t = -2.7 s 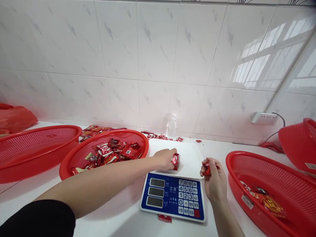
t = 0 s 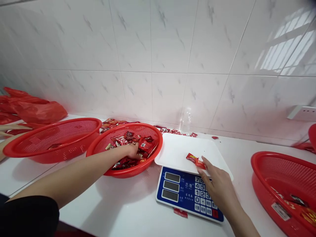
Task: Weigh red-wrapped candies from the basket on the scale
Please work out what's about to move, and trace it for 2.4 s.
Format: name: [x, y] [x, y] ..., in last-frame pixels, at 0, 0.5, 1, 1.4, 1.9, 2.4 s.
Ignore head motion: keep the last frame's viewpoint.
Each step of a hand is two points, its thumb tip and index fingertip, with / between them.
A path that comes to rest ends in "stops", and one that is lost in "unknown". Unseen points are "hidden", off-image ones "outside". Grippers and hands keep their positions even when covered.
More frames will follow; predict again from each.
large red and yellow packet: hidden hidden [151, 137] [178, 152] [182, 149] [182, 149]
left hand: [141, 158]/[141, 141] [136, 147]/[143, 140] [154, 131]/[158, 124] [182, 157]/[182, 151] [164, 136]/[165, 138] unknown
right hand: [201, 170]/[202, 158] [200, 172]/[199, 160] [200, 171]/[197, 160] [197, 171]/[194, 168] [196, 172]/[194, 162] [197, 173]/[194, 164]

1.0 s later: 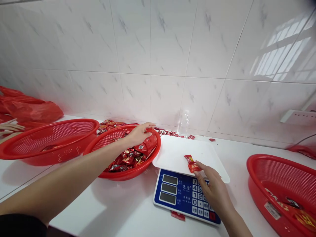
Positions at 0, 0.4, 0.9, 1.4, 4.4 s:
large red and yellow packet: [150, 139] [177, 154] [182, 150] stops
left hand: [153, 133]/[157, 126] [180, 159]/[181, 153] [163, 138]/[163, 140] unknown
right hand: [197, 173]/[195, 162] [195, 174]/[192, 170] [194, 174]/[192, 165] [195, 176]/[192, 166] outside

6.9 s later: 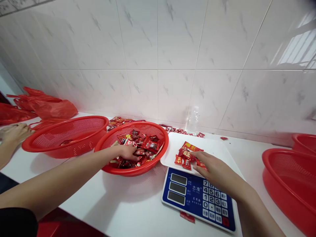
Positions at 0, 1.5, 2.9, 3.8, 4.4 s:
bunch of small red candies: [184, 159] [184, 159] [183, 155] [179, 152] [179, 152]
dark red white-labelled candy packets: hidden [159, 130] [173, 133] [168, 133] [166, 132]
left hand: [139, 159]/[137, 151] [165, 137]/[164, 134] [176, 130]/[175, 127] [173, 128]/[171, 126] [170, 128]/[168, 124]
right hand: [196, 165]/[189, 154] [204, 163]/[197, 149] [182, 164]/[183, 145] [231, 135]/[232, 140] [243, 161]/[245, 150]

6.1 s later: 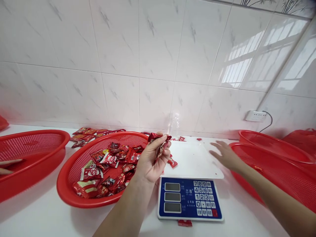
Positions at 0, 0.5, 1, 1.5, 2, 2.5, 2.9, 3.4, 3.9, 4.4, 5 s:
bunch of small red candies: [172, 162] [176, 156] [178, 151] [232, 145] hidden hidden hidden hidden hidden hidden hidden
dark red white-labelled candy packets: [160, 145] [158, 144] [160, 144] [167, 148] [177, 156] [181, 157] [180, 157] [183, 156] [179, 155] [179, 152] [189, 155]
left hand: [165, 138]/[162, 135] [163, 137]/[161, 133] [165, 138]/[162, 134] [174, 142]/[170, 139] [177, 146]/[177, 146] [174, 144]/[176, 144] [175, 145]/[176, 143] [177, 146]/[176, 143] [178, 147]/[176, 144] [177, 146]/[175, 144] [186, 147]/[182, 143]

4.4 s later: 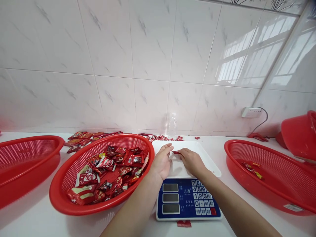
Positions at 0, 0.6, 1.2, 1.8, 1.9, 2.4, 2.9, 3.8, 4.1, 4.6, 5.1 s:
dark red white-labelled candy packets: [176, 153] [184, 156] [189, 161] [185, 162] [185, 162] [185, 158] [186, 162] stops
left hand: [174, 147]/[172, 145] [181, 148]/[177, 144] [184, 150]/[184, 145] [186, 153]/[184, 153] [188, 155]/[185, 158] [183, 157]/[181, 158] unknown
right hand: [180, 154]/[177, 154] [193, 162]/[191, 148] [193, 160]/[192, 172] [185, 160]/[190, 167] [186, 161]/[189, 165] [183, 170]/[180, 166] [182, 176]/[179, 172] stops

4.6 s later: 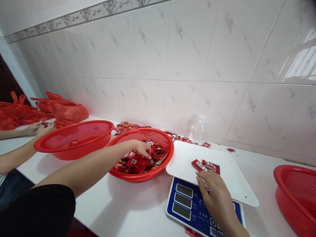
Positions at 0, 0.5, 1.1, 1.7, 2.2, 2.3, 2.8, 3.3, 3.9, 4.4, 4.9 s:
handful of red and gold candies: hidden hidden hidden [147, 142] [175, 141] [184, 148] [190, 153] [193, 157] stops
left hand: [149, 162]/[151, 157] [150, 161]/[156, 153] [150, 145]/[146, 146] [148, 149]/[148, 146] [175, 146]/[174, 146] [185, 151]/[184, 150] [196, 145]/[195, 139] [200, 150]/[200, 144] [209, 162]/[204, 154] [183, 140]/[182, 135] [150, 167]/[153, 159]
right hand: [198, 180]/[196, 176] [199, 180]/[196, 176] [198, 180]/[196, 176] [199, 180]/[197, 175] [203, 176]/[200, 172] [206, 174]/[203, 170] [212, 172]/[208, 166] [212, 172]/[208, 166] [216, 170]/[213, 165] [211, 171]/[209, 166] [209, 174]/[208, 168]

